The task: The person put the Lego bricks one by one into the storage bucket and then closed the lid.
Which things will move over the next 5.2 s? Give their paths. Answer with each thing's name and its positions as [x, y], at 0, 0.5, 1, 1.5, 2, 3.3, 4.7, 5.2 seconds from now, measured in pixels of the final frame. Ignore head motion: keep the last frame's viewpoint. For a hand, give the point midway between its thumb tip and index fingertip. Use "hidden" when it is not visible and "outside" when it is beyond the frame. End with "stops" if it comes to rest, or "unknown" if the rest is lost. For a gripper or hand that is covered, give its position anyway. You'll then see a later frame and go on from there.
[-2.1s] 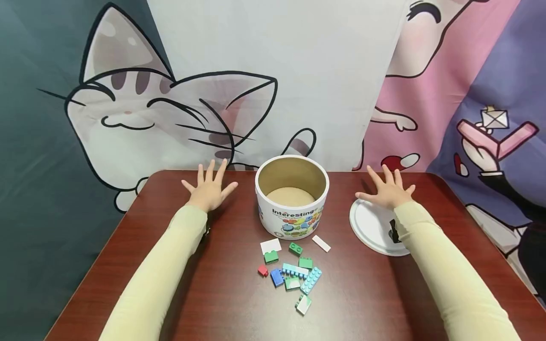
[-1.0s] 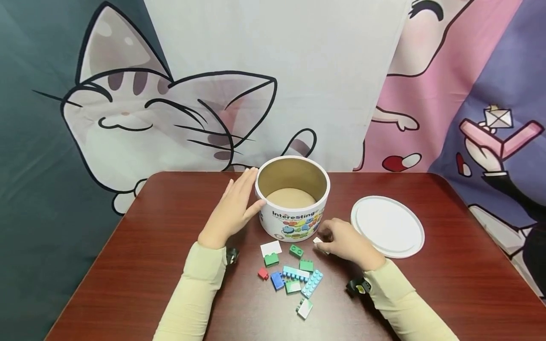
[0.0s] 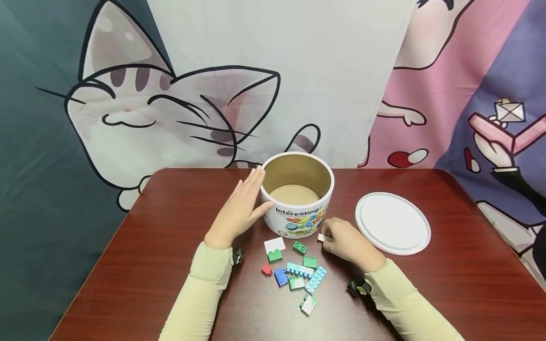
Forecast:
narrow white Lego tile: [322, 238] [331, 226] [348, 202] [343, 175] [311, 166] hidden hidden hidden
right hand: [326, 241] [334, 230] [349, 206] [344, 178] [313, 169] [312, 194] [305, 254] [305, 253]

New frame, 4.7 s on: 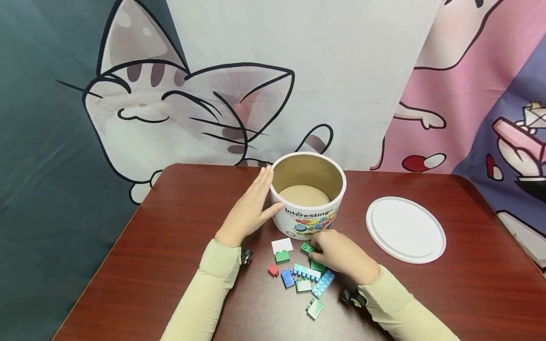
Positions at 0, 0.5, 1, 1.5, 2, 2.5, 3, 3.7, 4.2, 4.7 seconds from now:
green Lego brick: [307, 249] [307, 249] [306, 249] [301, 240] [299, 228] [306, 195] [298, 178] [315, 204] stops
right hand: [314, 257] [314, 256] [310, 253] [305, 245] [304, 232] [312, 198] [303, 180] [309, 172] [316, 189] [315, 230]

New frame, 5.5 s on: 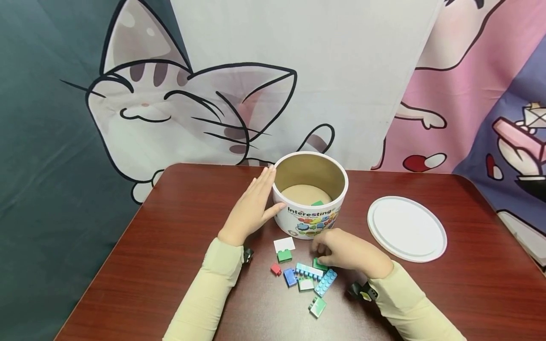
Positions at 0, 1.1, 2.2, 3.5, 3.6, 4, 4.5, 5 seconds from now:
green Lego brick: [320, 263] [317, 262] [308, 241] [303, 186] [303, 184] [306, 189] stops
right hand: [315, 260] [316, 263] [306, 243] [302, 186] [302, 184] [311, 175] [322, 187] [306, 228]

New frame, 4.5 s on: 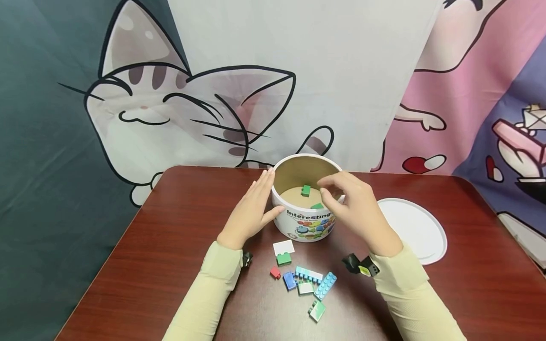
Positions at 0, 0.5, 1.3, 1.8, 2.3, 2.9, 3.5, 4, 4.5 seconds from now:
wide white Lego plate: [283, 247] [283, 247] [283, 248] [283, 251] [290, 254] [294, 242] [302, 227] [309, 186] [309, 172]
right hand: [321, 190] [305, 232] [293, 252] [293, 250] [300, 257] [306, 247] [313, 233] [320, 193] [319, 177]

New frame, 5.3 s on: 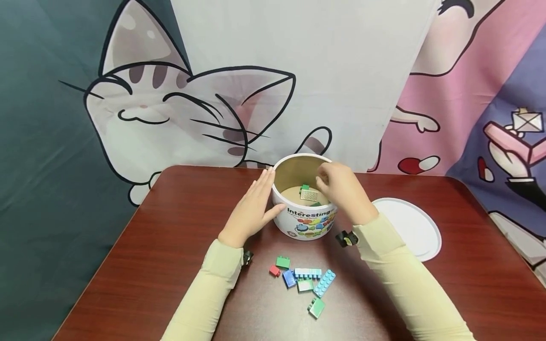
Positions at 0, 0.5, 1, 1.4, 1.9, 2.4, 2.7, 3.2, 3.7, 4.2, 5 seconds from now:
long light blue Lego brick: [308, 274] [308, 274] [308, 274] [306, 272] [304, 270] [304, 267] [302, 261] [299, 253] [298, 241] [308, 208] [300, 179]
right hand: [319, 178] [317, 205] [301, 251] [302, 269] [301, 274] [301, 273] [302, 266] [298, 256] [295, 240] [308, 208] [302, 170]

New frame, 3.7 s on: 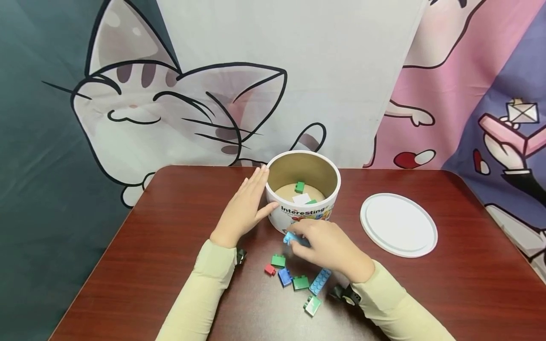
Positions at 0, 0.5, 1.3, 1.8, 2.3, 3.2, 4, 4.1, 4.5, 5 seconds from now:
long light blue Lego brick: [293, 240] [301, 206] [294, 177] [283, 191] stops
right hand: [289, 239] [301, 206] [296, 168] [296, 170] [298, 208] [318, 273] [316, 287] [316, 286] [316, 286] [317, 279]

